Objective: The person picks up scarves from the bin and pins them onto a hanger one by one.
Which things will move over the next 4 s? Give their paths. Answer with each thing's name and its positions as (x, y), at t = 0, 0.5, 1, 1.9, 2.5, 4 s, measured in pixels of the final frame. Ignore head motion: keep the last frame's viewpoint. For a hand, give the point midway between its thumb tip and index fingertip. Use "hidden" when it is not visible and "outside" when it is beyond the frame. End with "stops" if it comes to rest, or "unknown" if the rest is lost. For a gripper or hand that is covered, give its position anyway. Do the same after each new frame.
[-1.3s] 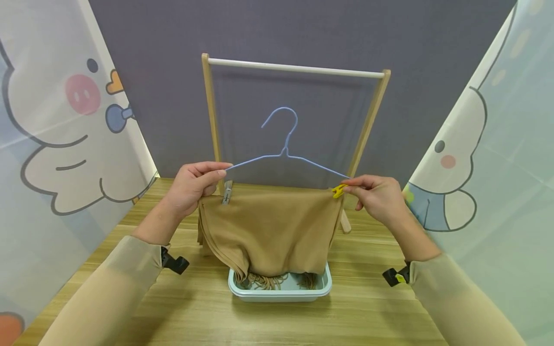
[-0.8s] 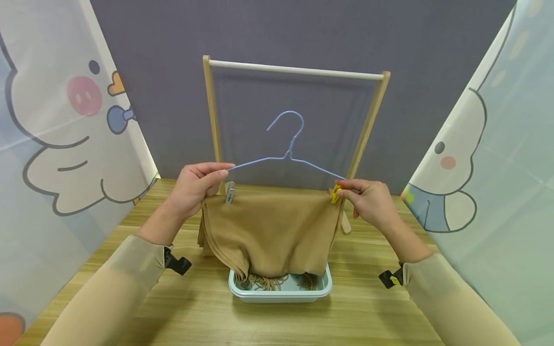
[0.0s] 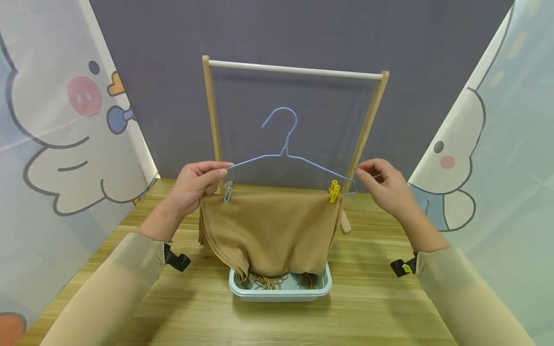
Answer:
blue wire hanger: (285, 156) (284, 154) (287, 154) (308, 122) (335, 98) (358, 113)
tan fringed scarf: (271, 230) (272, 231) (273, 232) (282, 207) (304, 180) (338, 183)
yellow clothespin: (334, 191) (336, 195) (338, 194) (354, 178) (371, 160) (393, 166)
gray clothespin: (229, 192) (227, 190) (230, 189) (242, 154) (274, 123) (310, 135)
left hand: (223, 168) (224, 165) (228, 166) (212, 156) (220, 161) (235, 176)
right hand: (360, 172) (334, 174) (334, 171) (358, 147) (379, 128) (402, 143)

